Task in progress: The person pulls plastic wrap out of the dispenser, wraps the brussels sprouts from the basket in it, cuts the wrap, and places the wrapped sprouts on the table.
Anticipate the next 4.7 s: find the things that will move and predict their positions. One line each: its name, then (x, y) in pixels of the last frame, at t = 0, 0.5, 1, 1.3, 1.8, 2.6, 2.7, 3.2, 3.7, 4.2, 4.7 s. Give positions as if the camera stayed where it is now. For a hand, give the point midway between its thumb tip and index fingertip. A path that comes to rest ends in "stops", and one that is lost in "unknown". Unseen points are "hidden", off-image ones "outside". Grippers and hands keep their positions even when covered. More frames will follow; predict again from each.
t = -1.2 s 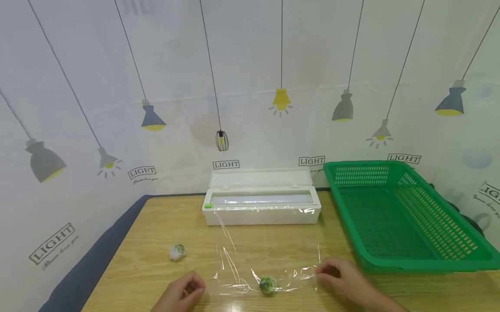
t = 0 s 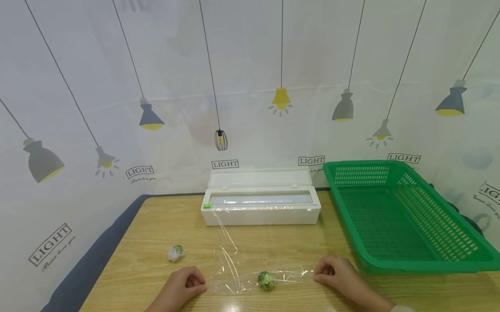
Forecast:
green brussels sprout: (266, 281) (266, 281) (266, 281) (266, 281) (266, 281) (265, 278) (265, 277) (265, 274) (265, 269) (266, 264) (266, 262)
sheet of clear plastic wrap: (263, 256) (263, 256) (263, 255) (262, 255) (263, 251) (264, 246) (264, 246) (264, 244) (263, 241) (263, 238) (263, 236)
left hand: (209, 278) (208, 279) (202, 276) (213, 270) (256, 278) (265, 271) (265, 270) (264, 264) (265, 264) (264, 259) (265, 257)
right hand: (312, 269) (312, 268) (311, 268) (301, 268) (274, 275) (268, 271) (267, 271) (265, 267) (265, 261) (264, 258) (266, 255)

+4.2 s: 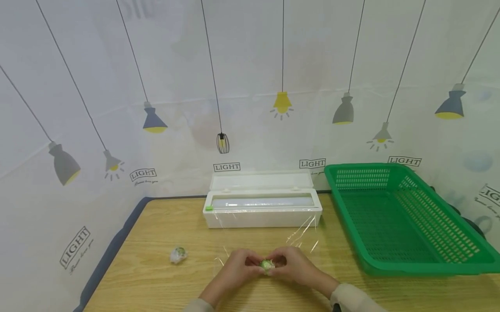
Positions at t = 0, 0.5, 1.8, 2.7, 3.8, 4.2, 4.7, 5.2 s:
green brussels sprout: (267, 265) (268, 263) (266, 253) (266, 247) (266, 239) (265, 238) (263, 235) (264, 231)
sheet of clear plastic wrap: (265, 240) (265, 238) (265, 228) (264, 224) (265, 222) stops
left hand: (265, 261) (266, 259) (267, 248) (264, 239) (264, 236) (263, 233) (262, 232) (262, 228)
right hand: (266, 260) (267, 256) (267, 246) (267, 242) (269, 231) (266, 235) (268, 230) (268, 228)

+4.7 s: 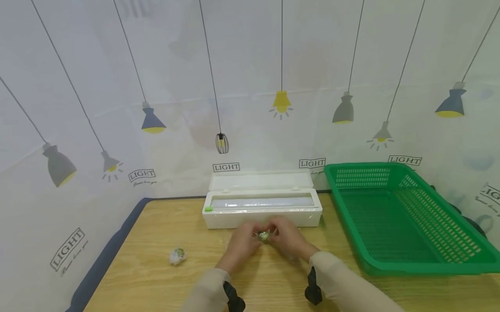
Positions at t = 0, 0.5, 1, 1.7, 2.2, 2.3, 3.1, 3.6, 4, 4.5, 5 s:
sheet of clear plastic wrap: (263, 225) (264, 223) (264, 222) (261, 231) (242, 234) stops
left hand: (262, 232) (262, 228) (261, 226) (250, 224) (230, 216) (226, 215) (212, 205) stops
right hand: (268, 230) (268, 229) (267, 227) (269, 221) (253, 214) (250, 213) (228, 205) (219, 206) (213, 205) stops

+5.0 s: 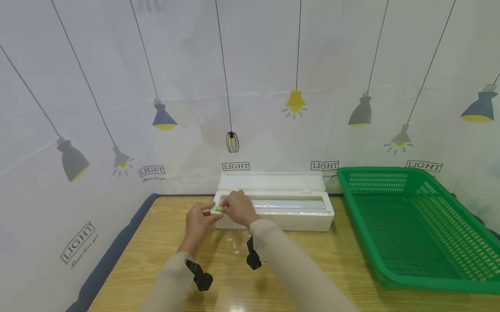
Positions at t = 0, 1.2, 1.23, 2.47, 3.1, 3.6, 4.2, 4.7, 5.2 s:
small green slide cutter: (218, 209) (238, 209) (239, 209) (276, 210) (301, 211) (313, 210) (321, 210) (328, 211) (327, 211)
right hand: (223, 207) (241, 208) (242, 208) (278, 208) (302, 209) (314, 208) (320, 208) (326, 208) (325, 206)

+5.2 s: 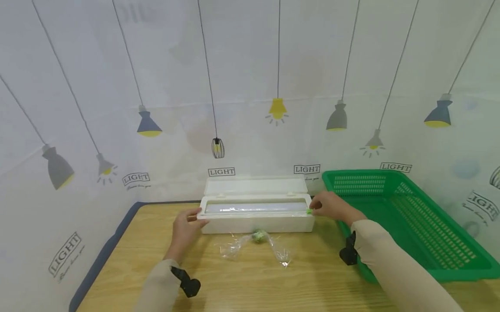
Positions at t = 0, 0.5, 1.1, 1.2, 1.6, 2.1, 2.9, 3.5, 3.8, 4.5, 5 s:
sheet of clear plastic wrap: (256, 238) (257, 236) (256, 237) (255, 237) (255, 240) (257, 243) (254, 247) (254, 247) (255, 247) (257, 249) (259, 248)
left hand: (207, 211) (211, 214) (211, 217) (210, 218) (210, 222) (210, 229) (214, 240) (214, 244) (213, 244) (212, 242) (240, 239)
right hand: (307, 207) (291, 210) (291, 212) (291, 212) (290, 215) (290, 223) (290, 242) (293, 249) (294, 249) (294, 247) (276, 235)

